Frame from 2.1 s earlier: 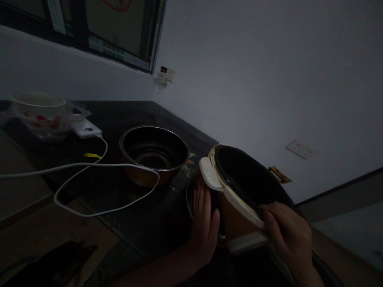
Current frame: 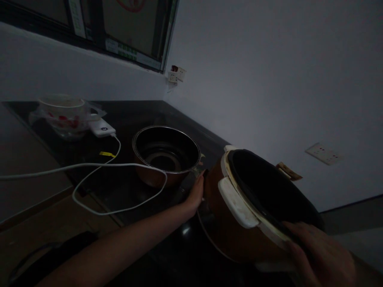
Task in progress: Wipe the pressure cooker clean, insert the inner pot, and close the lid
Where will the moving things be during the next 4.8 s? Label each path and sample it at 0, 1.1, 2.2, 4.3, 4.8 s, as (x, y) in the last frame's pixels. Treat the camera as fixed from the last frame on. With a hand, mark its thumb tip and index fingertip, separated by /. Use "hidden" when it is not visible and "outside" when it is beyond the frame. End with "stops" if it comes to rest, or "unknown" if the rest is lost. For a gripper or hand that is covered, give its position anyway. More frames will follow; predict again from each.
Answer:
left hand: (204, 175)/(211, 169) (210, 165)/(219, 166) (207, 172)/(212, 166) unknown
right hand: (289, 239)/(282, 229) (289, 238)/(280, 228) (299, 229)/(284, 218) unknown

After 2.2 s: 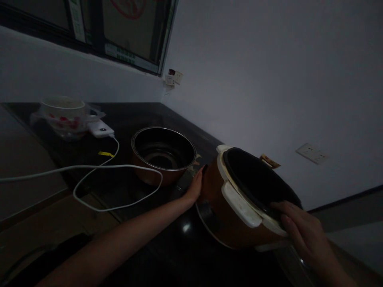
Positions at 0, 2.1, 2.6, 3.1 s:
dark cleaning cloth: (203, 174) hidden (201, 173) (210, 161)

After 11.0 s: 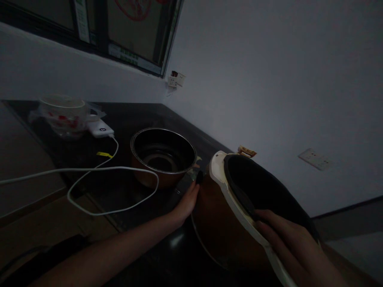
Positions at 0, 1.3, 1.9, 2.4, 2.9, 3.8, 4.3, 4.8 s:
brown pressure cooker body with white rim: (251, 215) (248, 208) (257, 215) (250, 208) (257, 216) (260, 215) (261, 218) (237, 205)
dark cleaning cloth: hidden (208, 203) (205, 199) (208, 194) (215, 216) outside outside outside
right hand: (261, 224)/(245, 216) (236, 195)/(233, 205) (263, 196)/(251, 187) (279, 237)/(274, 227) (265, 227)/(263, 220) outside/(251, 260) unknown

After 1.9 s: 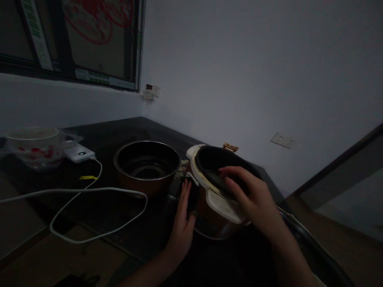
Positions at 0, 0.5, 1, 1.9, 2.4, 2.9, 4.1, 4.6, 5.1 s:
brown pressure cooker body with white rim: (223, 191) (227, 192) (231, 195) (232, 193) (233, 195) (219, 193) (222, 198) stops
dark cleaning cloth: (191, 194) (193, 189) (200, 205) (223, 254) (247, 254) (261, 254) (256, 233) (264, 218) (239, 239)
left hand: (191, 210)/(190, 184) (193, 202)/(192, 182) unknown
right hand: (227, 177)/(220, 173) (250, 207)/(249, 202) (237, 202)/(239, 198) (225, 257)/(227, 228) unknown

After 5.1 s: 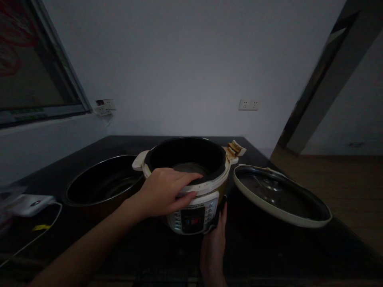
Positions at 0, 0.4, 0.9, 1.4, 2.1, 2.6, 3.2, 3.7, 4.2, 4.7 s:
dark cleaning cloth: (219, 214) (223, 197) (227, 174) (219, 212) (227, 181) (223, 179) (218, 176) (218, 210) (224, 202) (213, 223)
left hand: (194, 193)/(199, 178) (194, 193)/(198, 180) (204, 186)/(196, 186) (210, 190)/(197, 186) (215, 183)/(200, 188) (210, 180)/(201, 187) (193, 177)/(187, 180) (188, 178)/(183, 180) (174, 182)/(174, 188) (168, 181)/(171, 190)
right hand: (218, 217)/(228, 202) (218, 207)/(229, 191) (228, 178)/(233, 163) (218, 216)/(225, 202) (226, 188)/(233, 172) unknown

